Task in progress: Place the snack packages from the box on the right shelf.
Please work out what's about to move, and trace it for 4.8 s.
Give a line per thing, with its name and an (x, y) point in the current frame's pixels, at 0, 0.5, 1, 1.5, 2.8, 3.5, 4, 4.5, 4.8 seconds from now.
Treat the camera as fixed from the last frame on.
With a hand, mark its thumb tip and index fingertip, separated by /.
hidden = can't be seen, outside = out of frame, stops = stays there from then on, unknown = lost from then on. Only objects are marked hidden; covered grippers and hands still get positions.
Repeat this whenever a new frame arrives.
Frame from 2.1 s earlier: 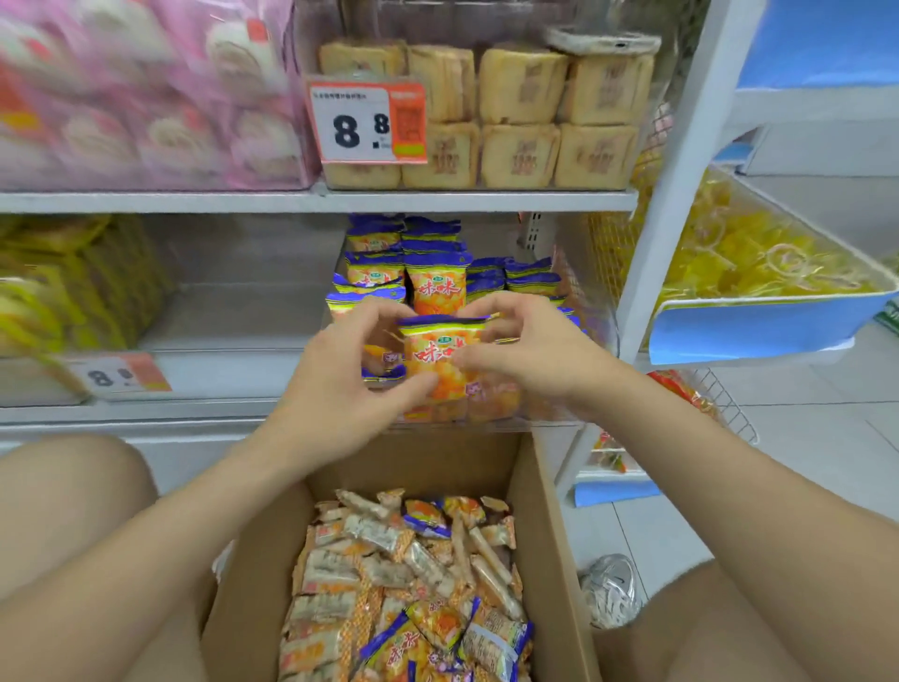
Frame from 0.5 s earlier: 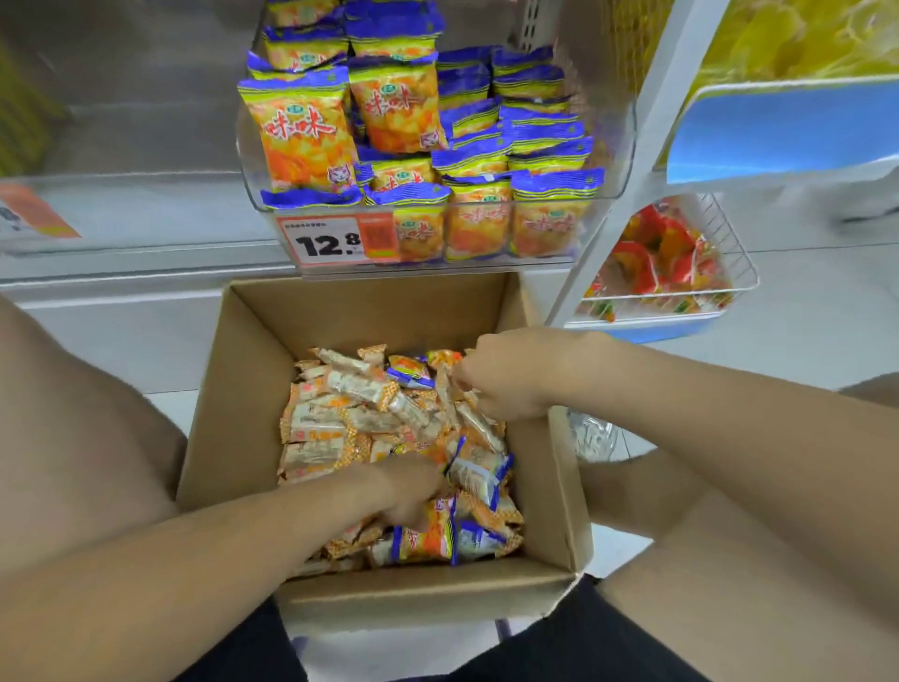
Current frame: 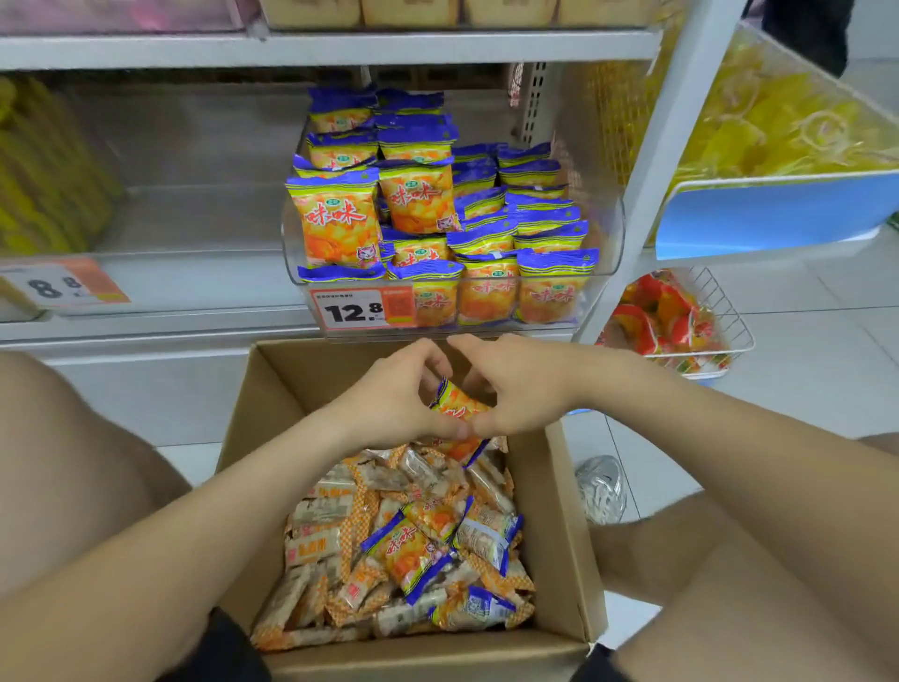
blue-edged orange snack bag: (461, 416) (424, 223) (411, 223) (424, 208) stops
blue-edged orange snack bag: (435, 518) (435, 518) (435, 518) (435, 518) (471, 289) (506, 131) (477, 118) stops
left hand: (471, 433)/(451, 379) (374, 234)/(352, 184) (364, 278)/(347, 222) (422, 443)/(414, 442) (440, 286)/(444, 255) (443, 199)/(418, 152) (437, 211)/(416, 161) (438, 208)/(411, 150) (430, 231)/(422, 222)
right hand: (465, 430)/(454, 352) (433, 218)/(439, 219) (422, 220)/(419, 190) (470, 392)/(466, 390) (472, 264)/(467, 280) (518, 121)/(524, 134) (493, 134)/(506, 111) (499, 143)/(509, 124) (485, 168)/(482, 171)

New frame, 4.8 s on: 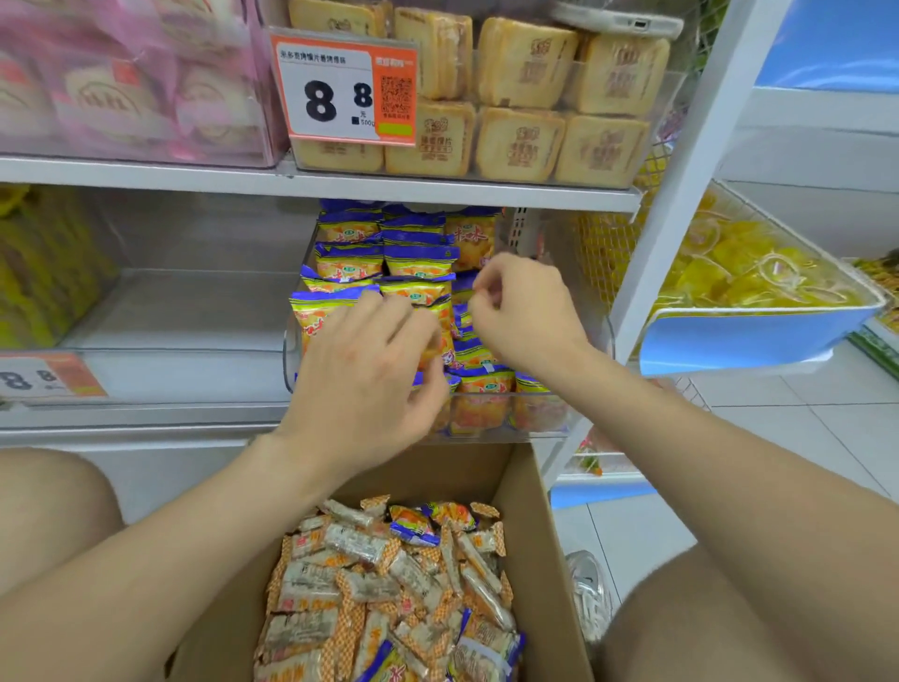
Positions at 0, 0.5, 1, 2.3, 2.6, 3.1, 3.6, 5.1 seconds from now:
blue-edged orange snack bag: (413, 525) (413, 525) (427, 548) (518, 272) (490, 240) (473, 249) stops
blue-edged orange snack bag: (451, 516) (451, 516) (451, 516) (451, 516) (451, 516) (451, 516) (451, 516) (473, 519)
left hand: (435, 356)/(427, 346) (402, 545)/(404, 531) (397, 537)/(422, 530) (435, 347)/(440, 323) (415, 368)/(409, 300) (409, 362)/(406, 300) (457, 463)/(429, 467) (448, 483)/(468, 485)
right hand: (486, 291)/(482, 292) (494, 517)/(497, 507) (500, 509)/(496, 498) (523, 270)/(549, 258) (509, 253)/(522, 247) (484, 271)/(498, 267) (468, 436)/(483, 448) (500, 540)/(543, 498)

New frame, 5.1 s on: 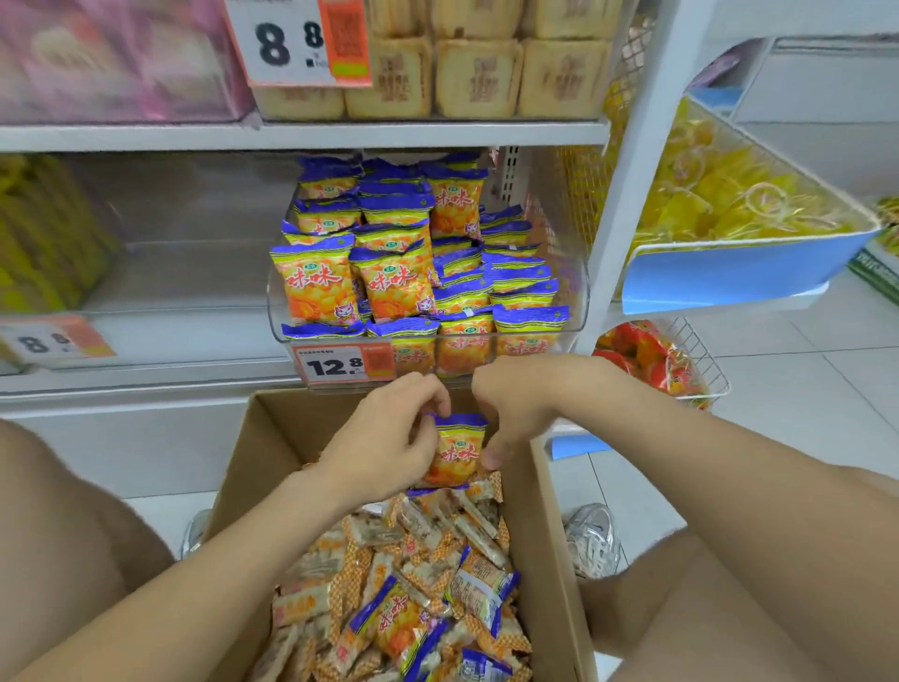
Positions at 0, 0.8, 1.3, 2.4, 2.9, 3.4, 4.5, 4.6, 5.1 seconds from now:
blue-edged orange snack bag: (454, 450) (480, 224) (459, 216) (462, 206) stops
blue-edged orange snack bag: (480, 589) (480, 589) (480, 589) (480, 589) (485, 560) (441, 398) (467, 236) (465, 237) (459, 240)
left hand: (430, 419)/(447, 419) (389, 286)/(386, 243) (394, 307)/(386, 252) (460, 579)/(448, 564) (470, 582)/(485, 527) (449, 376)/(436, 375) (394, 327)/(390, 265) (394, 321)/(393, 271) (403, 549)/(404, 539)
right hand: (480, 468)/(519, 429) (484, 235)/(494, 211) (477, 220)/(491, 224) (496, 476)/(504, 483) (498, 468)/(495, 471) (441, 426)/(437, 378) (475, 250)/(492, 259) (476, 250)/(499, 252) (464, 526)/(453, 526)

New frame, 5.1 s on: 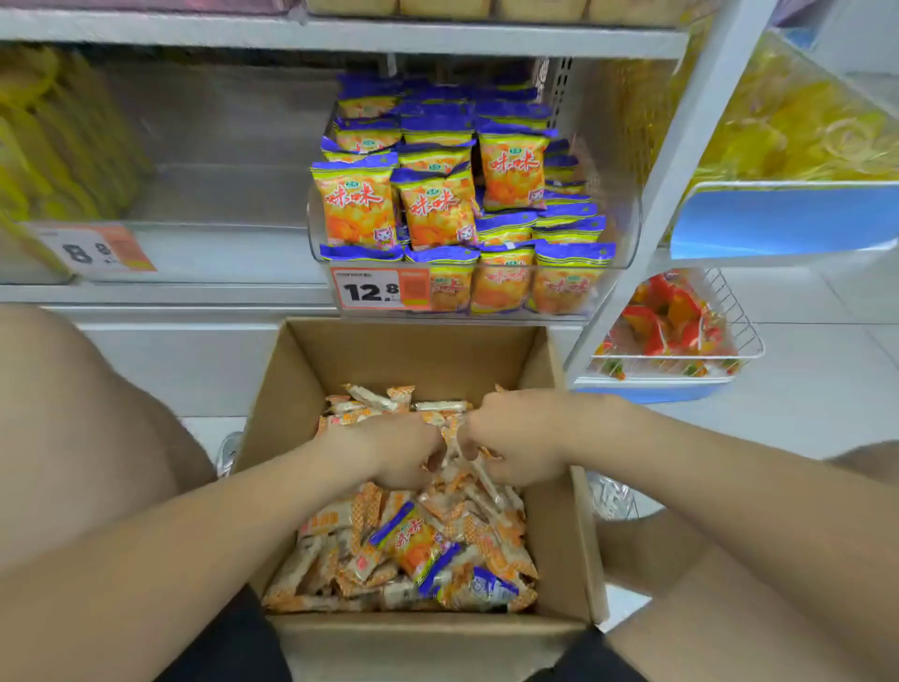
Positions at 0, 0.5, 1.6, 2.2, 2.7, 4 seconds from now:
blue-edged orange snack bag: (414, 543) (413, 552) (552, 164) (516, 149) (515, 183) (505, 158)
left hand: (428, 475)/(429, 468) (401, 551)/(406, 517) (418, 232)/(430, 193) (434, 279)/(450, 222) (438, 281)/(454, 227) (480, 577)/(468, 561)
right hand: (492, 455)/(480, 455) (483, 452)/(476, 456) (560, 162)/(573, 169) (537, 155)/(564, 124) (533, 177)/(552, 158) (499, 468)/(499, 471)

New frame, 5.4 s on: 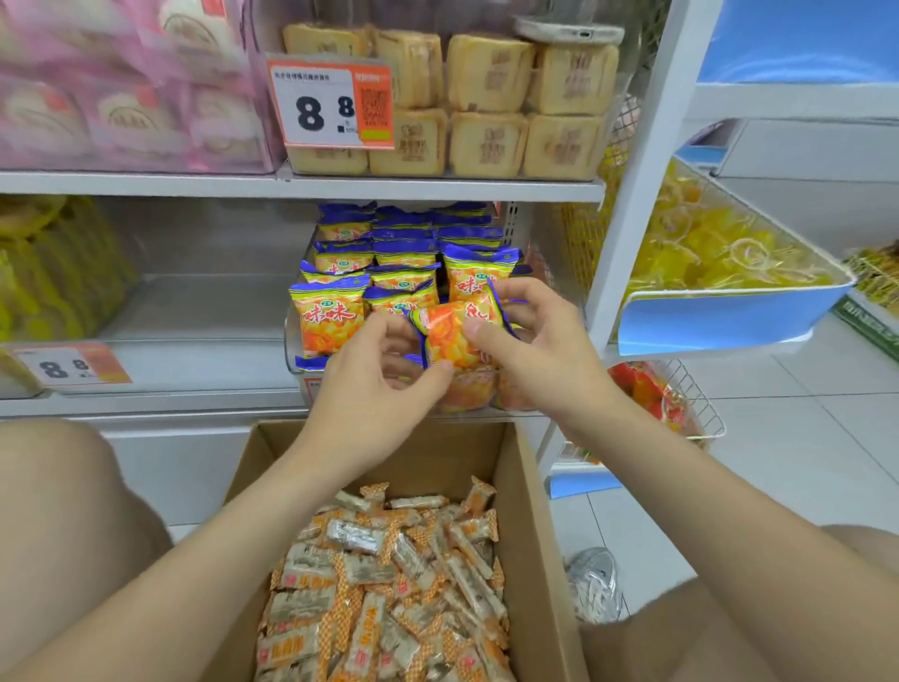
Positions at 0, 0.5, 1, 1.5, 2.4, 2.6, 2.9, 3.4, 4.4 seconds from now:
blue-edged orange snack bag: (459, 330) (503, 293) (472, 319) (460, 293) stops
clear plastic bin with 12.8 price tag: (438, 375) (438, 375) (438, 375) (438, 375) (438, 375) (438, 375) (433, 372) (438, 333) (439, 342)
open cardboard box: (391, 570) (391, 570) (391, 570) (391, 570) (391, 570) (391, 570) (391, 570) (391, 570) (320, 588)
left hand: (451, 362)/(422, 335) (438, 337)/(428, 316) (414, 358)/(406, 292) (401, 311)/(376, 249) (400, 297)/(389, 252) (365, 333)/(329, 281) (335, 383)/(281, 358) (332, 362)/(314, 323) (273, 524)/(266, 522)
right hand: (463, 322)/(480, 294) (506, 306)/(526, 278) (485, 328)/(472, 284) (453, 300)/(462, 249) (458, 301)/(465, 257) (463, 336)/(467, 324) (480, 387)/(491, 376) (475, 333)/(485, 332) (361, 497)/(361, 503)

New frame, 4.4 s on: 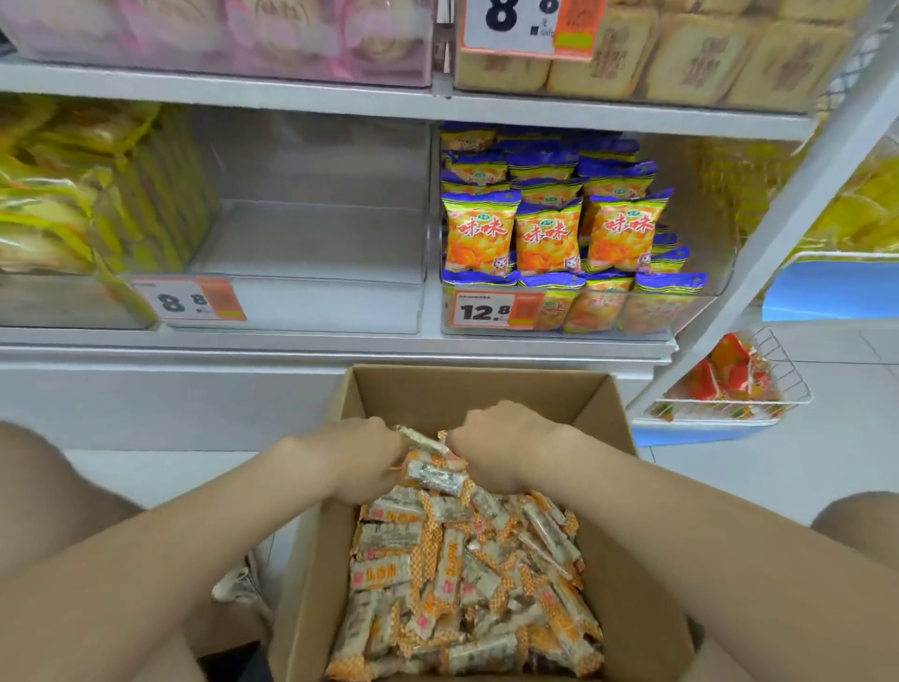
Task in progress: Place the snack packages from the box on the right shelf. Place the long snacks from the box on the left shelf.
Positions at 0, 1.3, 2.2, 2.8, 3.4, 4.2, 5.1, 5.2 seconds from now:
clear plastic bin with 8.8 price tag: (302, 246) (302, 246) (266, 265) (264, 274) stops
open cardboard box: (475, 541) (296, 520) stops
long white and orange snack bar: (487, 506) (487, 506) (487, 506) (487, 506) (344, 488) (289, 242) (241, 225) (221, 222)
left hand: (396, 470)/(384, 466) (208, 306)/(214, 273) (188, 336)/(197, 312) (258, 526)/(275, 493) (284, 443)/(287, 462) (157, 293)/(172, 270) (166, 289)/(149, 292) (158, 299)/(121, 293)
right hand: (483, 450)/(481, 456) (323, 270)/(333, 240) (333, 323)/(322, 315) (335, 480)/(333, 494) (339, 494)/(329, 440) (303, 252)/(294, 233) (282, 234)/(277, 201) (259, 221)/(263, 205)

